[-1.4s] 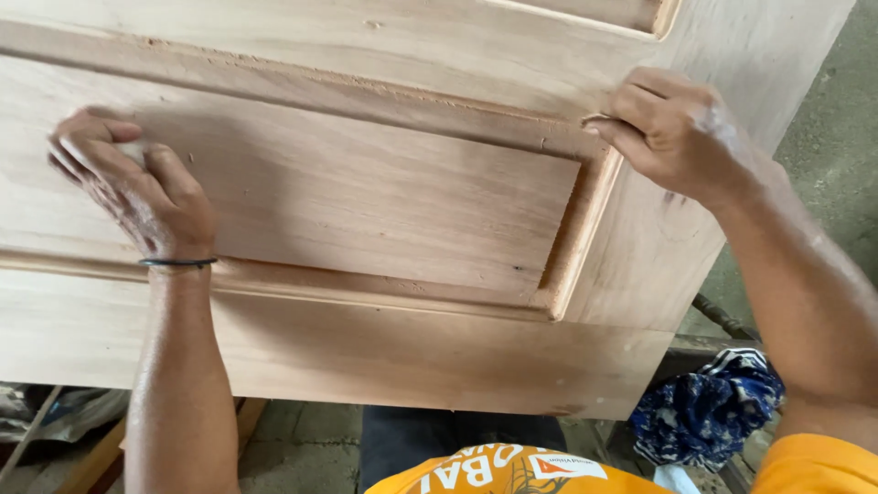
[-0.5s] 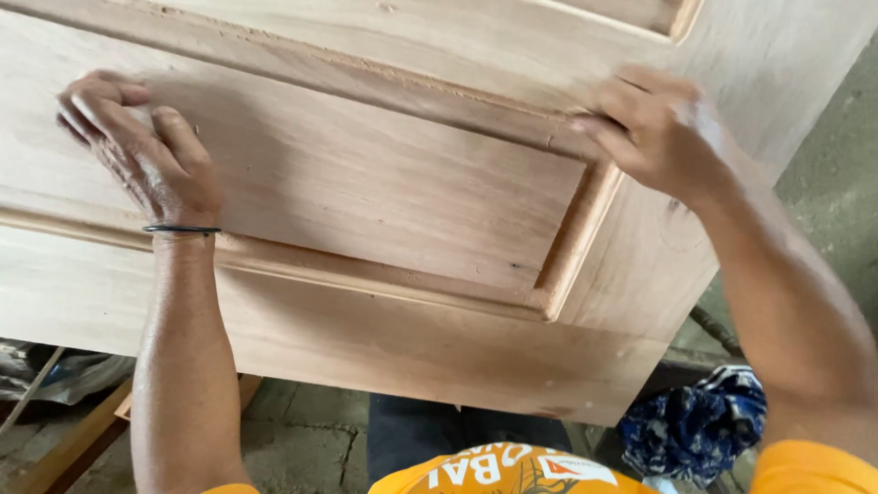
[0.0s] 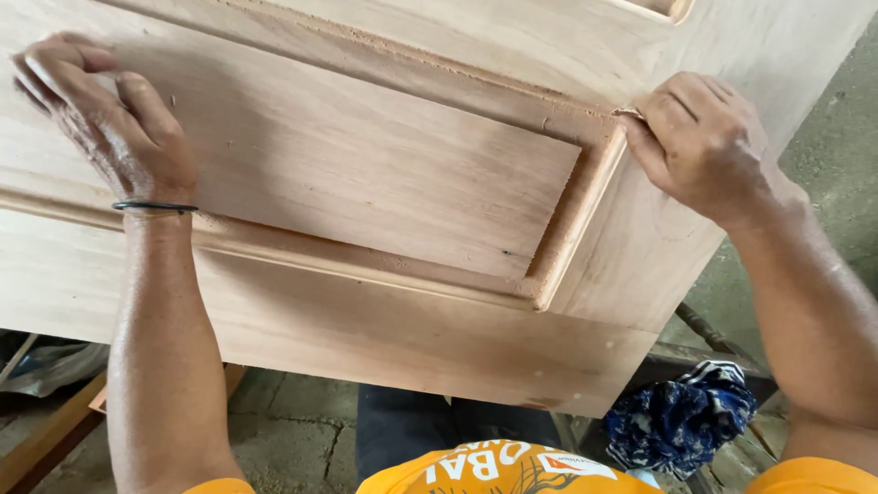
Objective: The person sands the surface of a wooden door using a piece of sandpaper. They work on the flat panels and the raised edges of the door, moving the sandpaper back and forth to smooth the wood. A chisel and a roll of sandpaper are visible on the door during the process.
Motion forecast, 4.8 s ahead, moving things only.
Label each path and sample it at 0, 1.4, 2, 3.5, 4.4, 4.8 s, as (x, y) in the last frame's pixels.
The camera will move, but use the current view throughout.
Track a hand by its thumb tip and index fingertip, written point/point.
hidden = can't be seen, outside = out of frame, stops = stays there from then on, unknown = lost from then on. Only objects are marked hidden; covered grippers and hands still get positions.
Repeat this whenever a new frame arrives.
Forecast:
small folded piece of reddish sandpaper: (628, 114) (502, 91) (515, 104) hidden (630, 119) (604, 111)
left hand: (122, 101)/(106, 83) (103, 90)/(77, 73) (143, 73)/(43, 39) (99, 110)/(79, 99) (102, 97)/(99, 84) (111, 116)/(106, 96)
right hand: (625, 113)/(639, 114) (515, 76)/(527, 89) (511, 77)/(518, 96) outside (609, 132)/(599, 120) (607, 124)/(608, 91)

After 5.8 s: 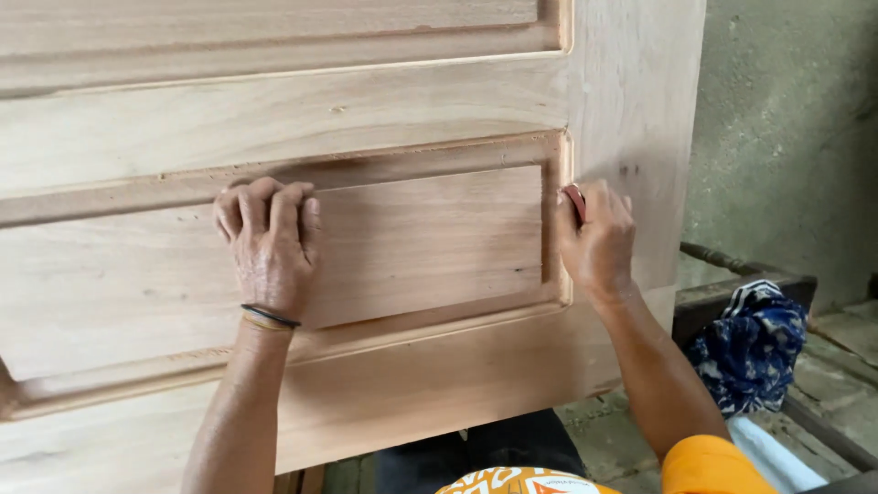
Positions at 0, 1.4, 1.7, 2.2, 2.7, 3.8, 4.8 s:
small folded piece of reddish sandpaper: (575, 202) (564, 240) (563, 210) (564, 237) (565, 264) (553, 252) (564, 237)
left hand: (313, 202)/(305, 190) (294, 202)/(293, 189) (302, 207)/(296, 191) (308, 206)/(301, 189) (309, 208)/(300, 192) (396, 191)/(364, 170) (398, 189)/(369, 171)
right hand: (563, 193)/(576, 201) (556, 238)/(563, 248) (555, 210)/(568, 222) (554, 267)/(570, 277) (559, 267)/(574, 276) (554, 264)/(557, 268) (563, 242)/(561, 239)

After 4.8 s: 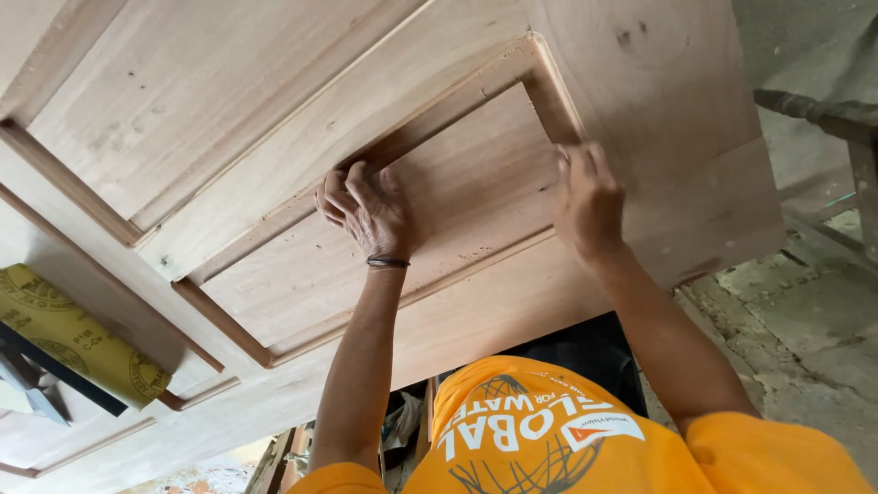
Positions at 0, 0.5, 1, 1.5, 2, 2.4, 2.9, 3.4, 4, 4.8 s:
small folded piece of reddish sandpaper: (561, 151) (531, 101) (529, 95) (533, 100) (565, 177) (563, 176) (560, 174) (563, 176) (535, 121) (523, 102)
right hand: (560, 157)/(558, 154) (540, 110)/(539, 113) (536, 113)/(532, 107) (544, 132)/(537, 121) (572, 190)/(574, 190) (563, 148)/(559, 160) (562, 167)/(564, 178) (561, 180)/(566, 186) (543, 140)/(548, 148) (530, 118)/(532, 128)

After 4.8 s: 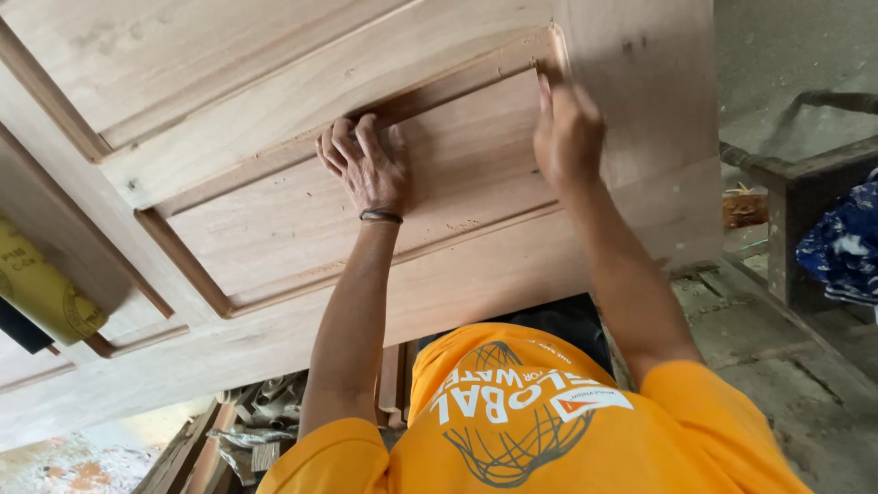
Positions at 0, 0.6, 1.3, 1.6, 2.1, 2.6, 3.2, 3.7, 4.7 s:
small folded piece of reddish sandpaper: (542, 77) (549, 95) (637, 193) (678, 203) (655, 207) (621, 111) (459, 75) (257, 172) (461, 85)
left hand: (394, 127)/(371, 118) (396, 127)/(371, 118) (492, 128)/(498, 113) (559, 193)/(561, 174) (535, 74)/(532, 49) (485, 102)/(471, 76) (263, 178)/(251, 176) (185, 297)/(162, 296) (162, 308)/(157, 302)
right hand: (546, 93)/(545, 103) (554, 121)/(551, 122) (626, 204)/(629, 211) (668, 198)/(683, 215) (657, 201)/(661, 197) (618, 114)/(611, 102) (468, 72)/(460, 81) (263, 169)/(257, 177) (465, 81)/(459, 84)

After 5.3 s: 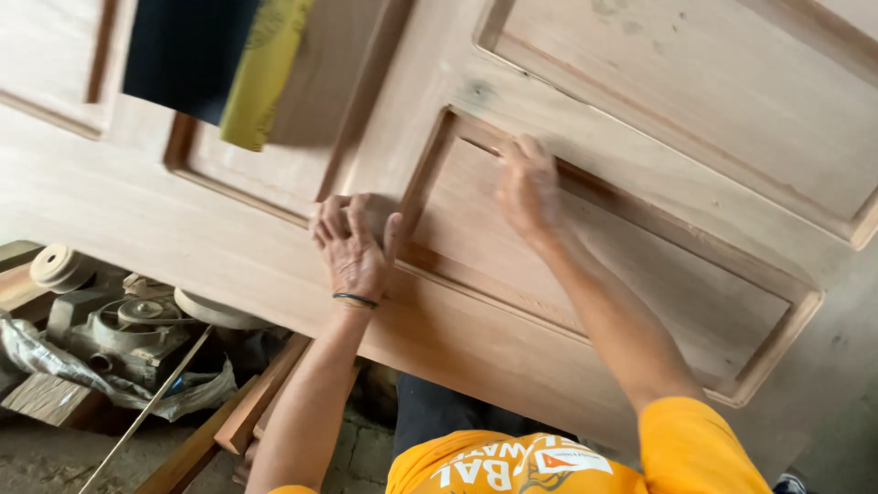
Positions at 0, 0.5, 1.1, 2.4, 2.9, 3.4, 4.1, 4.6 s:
small folded piece of reddish sandpaper: (502, 155) (608, 204) (713, 256) (715, 367) (683, 372) (561, 332) (476, 288) (408, 258)
left hand: (399, 219)/(364, 198) (401, 215)/(369, 201) (363, 240)/(320, 233) (351, 237)/(311, 235) (345, 242)/(313, 241) unknown
right hand: (506, 174)/(498, 160) (615, 217)/(602, 206) (727, 269)/(710, 259) (727, 369)/(721, 361) (686, 374)/(704, 384) (560, 328)/(576, 338) (478, 287)/(490, 297) (415, 263)/(415, 256)

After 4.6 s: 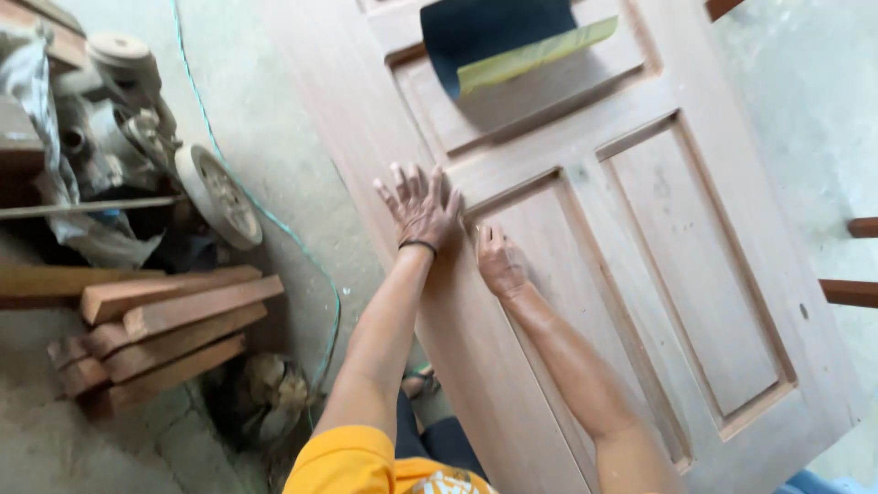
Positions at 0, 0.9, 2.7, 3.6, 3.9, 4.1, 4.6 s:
small folded piece of reddish sandpaper: (479, 231) (482, 232) (612, 467) (489, 247) (483, 233) (507, 214) (573, 250)
right hand: (481, 238)/(484, 233) (484, 240)/(488, 244) (612, 469)/(619, 483) (498, 258)/(496, 255) (486, 249)/(488, 241) (501, 219)/(501, 221) (567, 246)/(567, 255)

